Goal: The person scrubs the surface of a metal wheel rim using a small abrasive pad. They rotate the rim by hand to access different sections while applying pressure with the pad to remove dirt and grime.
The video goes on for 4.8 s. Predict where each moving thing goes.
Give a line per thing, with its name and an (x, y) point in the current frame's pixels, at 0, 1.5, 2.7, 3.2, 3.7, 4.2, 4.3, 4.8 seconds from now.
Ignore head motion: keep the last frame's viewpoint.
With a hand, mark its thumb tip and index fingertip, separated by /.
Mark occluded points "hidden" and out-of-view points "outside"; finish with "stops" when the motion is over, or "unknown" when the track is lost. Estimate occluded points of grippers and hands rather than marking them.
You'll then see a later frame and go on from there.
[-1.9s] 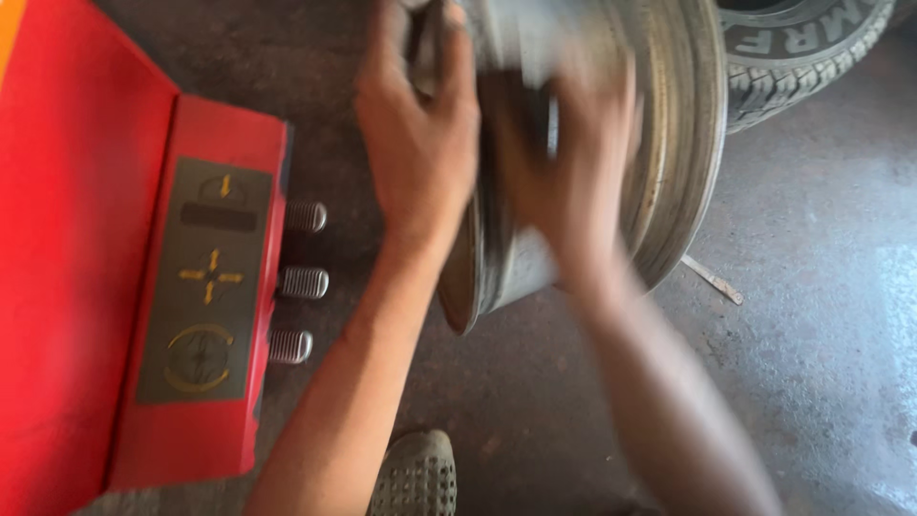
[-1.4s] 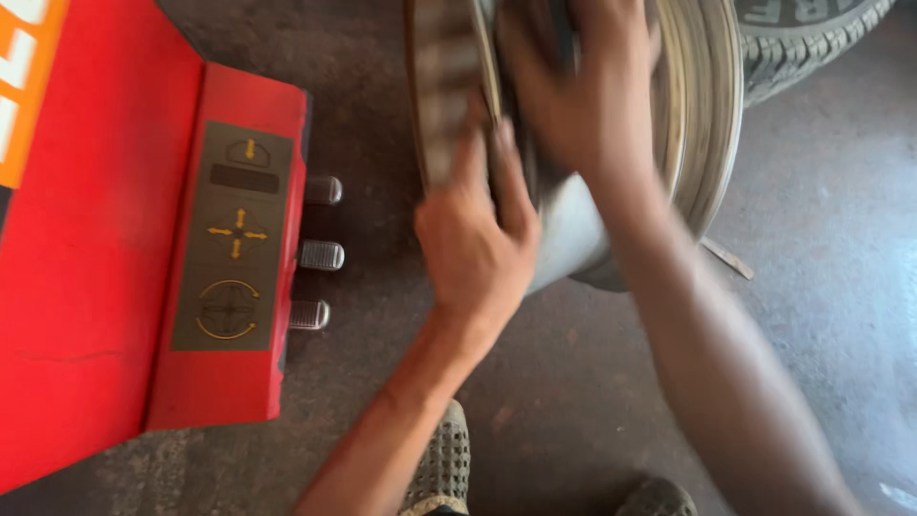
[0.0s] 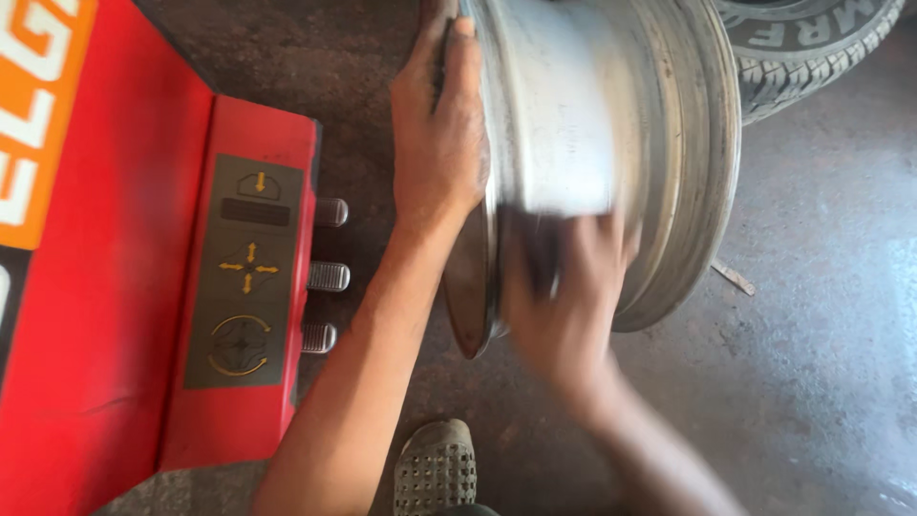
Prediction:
silver metal wheel rim: (595, 158) (603, 152) (579, 147) (575, 138) (578, 122) (592, 118) (595, 114) (583, 110)
small dark abrasive pad: (536, 244) (531, 24) (530, 36) (533, 119) (532, 156) (541, 100) (539, 63) (534, 147)
left hand: (463, 26)/outside (467, 4)/(478, 0) (497, 214)/(470, 157) (471, 119)/(467, 73) (469, 101)/(474, 60) (472, 68)/(459, 15) (476, 51)/outside (469, 38)/outside
right hand: (510, 201)/(529, 178) (510, 45)/(530, 21) (512, 86)/(527, 75) (502, 122)/(539, 90) (497, 64)/(529, 66) (513, 91)/(537, 109) (511, 85)/(536, 101) (504, 117)/(528, 115)

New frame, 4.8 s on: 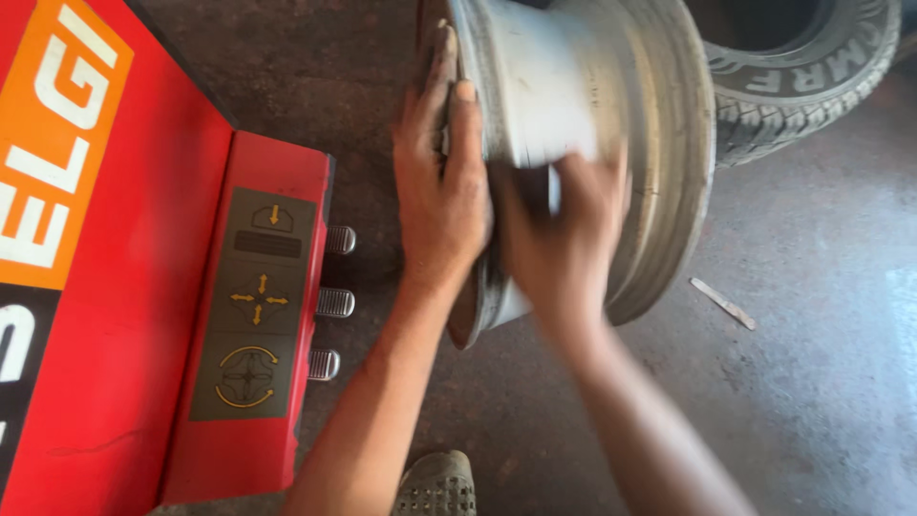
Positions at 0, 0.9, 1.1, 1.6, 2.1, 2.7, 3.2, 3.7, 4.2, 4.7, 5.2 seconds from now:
silver metal wheel rim: (573, 158) (573, 157) (570, 147) (572, 154) (570, 144) (551, 151) (578, 139) (563, 149) (558, 176) (573, 167) (559, 158)
small dark abrasive pad: (527, 189) (508, 28) (537, 124) (503, 4) (538, 106) (513, 63) (541, 41) (538, 144) (535, 240) (518, 84) (509, 65)
left hand: (465, 92)/(454, 38) (468, 78)/(462, 30) (467, 83)/(459, 30) (472, 89)/(464, 40) (473, 90)/(462, 35) (470, 106)/(458, 51) (472, 29)/outside (486, 223)/(453, 171) (468, 164)/(459, 122) (459, 95)/(456, 58) (459, 74)/(457, 42)
right hand: (499, 161)/(521, 160) (549, 136)/(496, 63) (543, 175)/(505, 111) (532, 86)/(501, 16) (547, 164)/(508, 110) (548, 89)/(503, 46) (554, 119)/(514, 63) unknown

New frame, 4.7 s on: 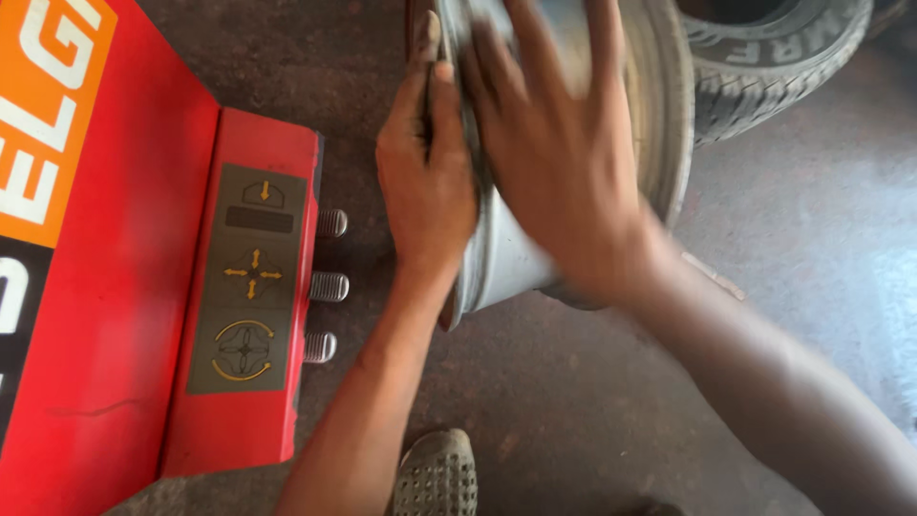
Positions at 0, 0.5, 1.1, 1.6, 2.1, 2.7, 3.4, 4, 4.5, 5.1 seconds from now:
silver metal wheel rim: (559, 143) (545, 135) (554, 127) (553, 129) (563, 112) (563, 120) (543, 134) (549, 126) (552, 104) (555, 130)
small dark abrasive pad: (502, 64) (493, 48) (516, 76) (502, 6) (519, 158) (524, 59) (501, 117) (423, 152) outside (412, 59)
left hand: (445, 76)/(441, 41) (444, 55)/(441, 26) (447, 43)/(439, 8) (452, 42)/(447, 18) outside/(447, 2) outside/(443, 9) (406, 90)/(428, 69) (380, 210)/(437, 148) (463, 198)/(439, 160) (461, 215)/(431, 168)
right hand: (517, 137)/(484, 80) (522, 107)/(476, 45) (522, 136)/(487, 88) (527, 111)/(499, 41) (536, 198)/(476, 140) (535, 149)/(493, 90) (514, 166)/(496, 119) (461, 198)/(442, 146) (471, 123)/(443, 70) (458, 98)/(435, 46)

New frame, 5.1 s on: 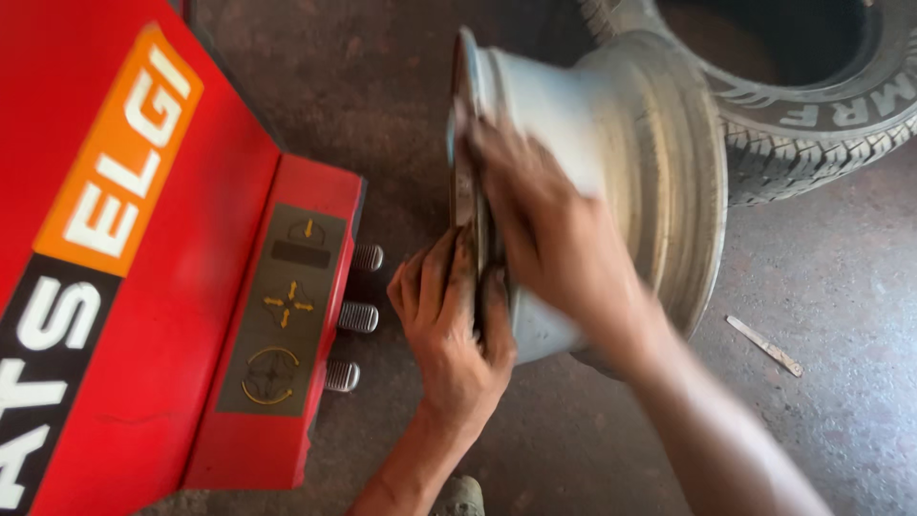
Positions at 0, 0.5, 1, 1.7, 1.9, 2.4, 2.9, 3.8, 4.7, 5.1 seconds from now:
silver metal wheel rim: (587, 198) (584, 224) (591, 238) (592, 241) (596, 256) (623, 305) (621, 325) (618, 355) (627, 327) (645, 356)
small dark abrasive pad: (460, 132) (456, 119) (461, 218) (467, 242) (466, 109) (481, 245) (474, 143) (480, 250) (538, 305) (521, 315)
left hand: (495, 269)/(470, 226) (491, 326)/(463, 283) (491, 390)/(467, 354) (490, 390)/(466, 356) (493, 389)/(467, 353) (501, 316)/(477, 279) (496, 364)/(471, 333) (513, 477)/(487, 459) (545, 439)/(515, 415) (553, 428)/(523, 403)
right hand: (499, 166)/(481, 120) (489, 175)/(471, 128) (511, 244)/(487, 205) (507, 255)/(483, 216) (456, 152)/(456, 112) (507, 269)/(494, 222) (486, 206)/(467, 175) (519, 294)/(475, 260) (543, 297)/(530, 253) (542, 291)/(524, 258)

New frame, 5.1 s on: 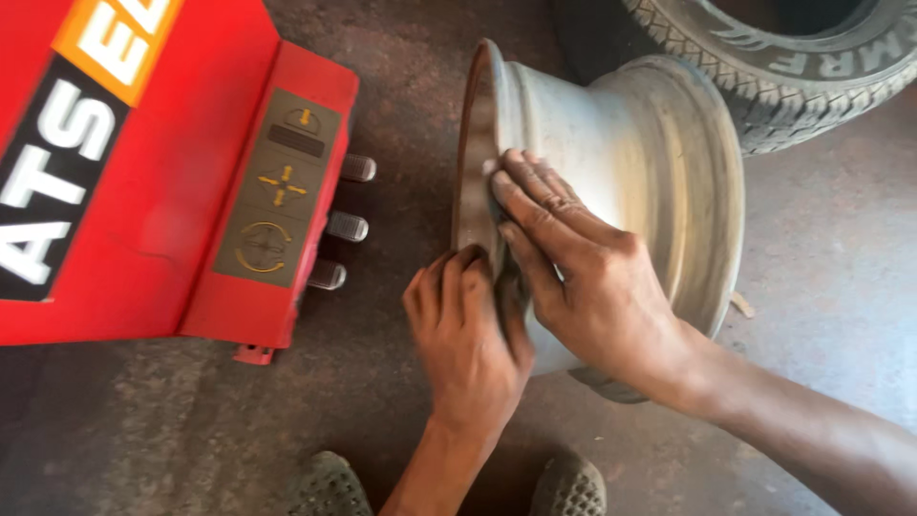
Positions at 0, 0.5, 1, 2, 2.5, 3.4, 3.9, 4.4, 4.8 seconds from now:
silver metal wheel rim: (599, 222) (593, 231) (595, 232) (610, 273) (618, 294) (632, 160) (625, 165) (623, 174) (624, 175)
small dark abrasive pad: (496, 179) (486, 67) (472, 194) (508, 215) (571, 310) (597, 165) (532, 170) (527, 100) (533, 60)
left hand: (512, 283)/(489, 260) (504, 302)/(483, 285) (502, 327)/(484, 318) (531, 292)/(477, 237) (545, 197)/(544, 191) (539, 218)/(521, 178) (531, 224)/(521, 199) (537, 232)/(527, 211) (538, 235)/(526, 213)
right hand: (515, 152)/(505, 129) (515, 133)/(504, 134) (506, 204)/(486, 160) (537, 238)/(516, 207) (518, 400)/(561, 311) (616, 182)/(602, 154) (554, 178)/(532, 152) (551, 141)/(531, 111) (559, 112)/(545, 83)

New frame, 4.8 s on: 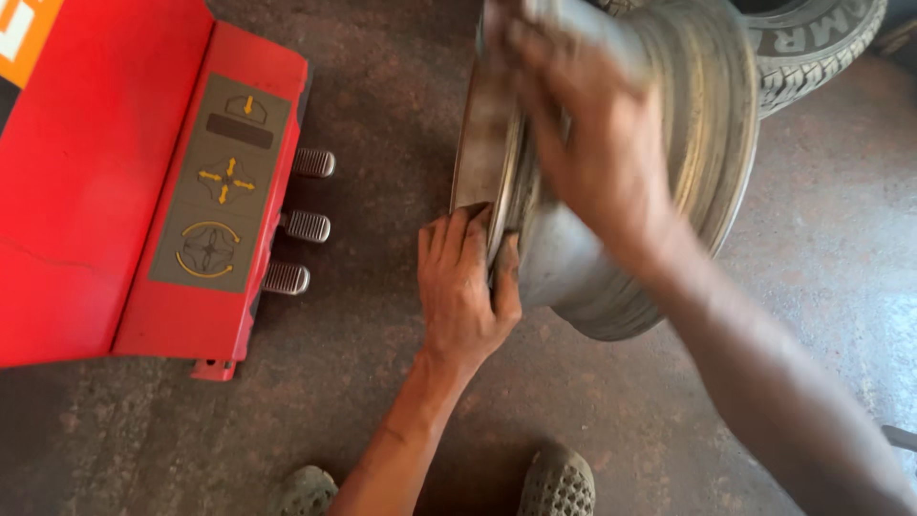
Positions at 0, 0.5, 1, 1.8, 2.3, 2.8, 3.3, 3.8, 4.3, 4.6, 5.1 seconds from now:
silver metal wheel rim: (605, 165) (603, 162) (598, 186) (598, 185) (598, 198) (601, 208) (605, 220) (605, 219) (609, 239) (600, 227) (570, 141)
small dark abrasive pad: (499, 29) (484, 174) (492, 67) (479, 161) (489, 94) (491, 142) (492, 155) (501, 78) (505, 71) (561, 268) (563, 176)
left hand: (512, 237)/(496, 211) (506, 232)/(488, 192) (504, 233)/(489, 200) (513, 245)/(495, 208) (510, 253)/(491, 218) (515, 244)/(495, 223) (522, 245)/(500, 220) (518, 255)/(501, 245) (526, 242)/(508, 227) (529, 180)/(523, 187) (508, 206)/(496, 189)
right hand: (531, 93)/(514, 57) (507, 188)/(495, 156) (525, 109)/(508, 72) (527, 192)/(489, 168) (527, 126)/(502, 93) (542, 157)/(514, 134) (534, 163)/(501, 146) (539, 131)/(504, 108) (549, 129)/(523, 95) (563, 299)/(579, 260) (551, 199)/(550, 171)

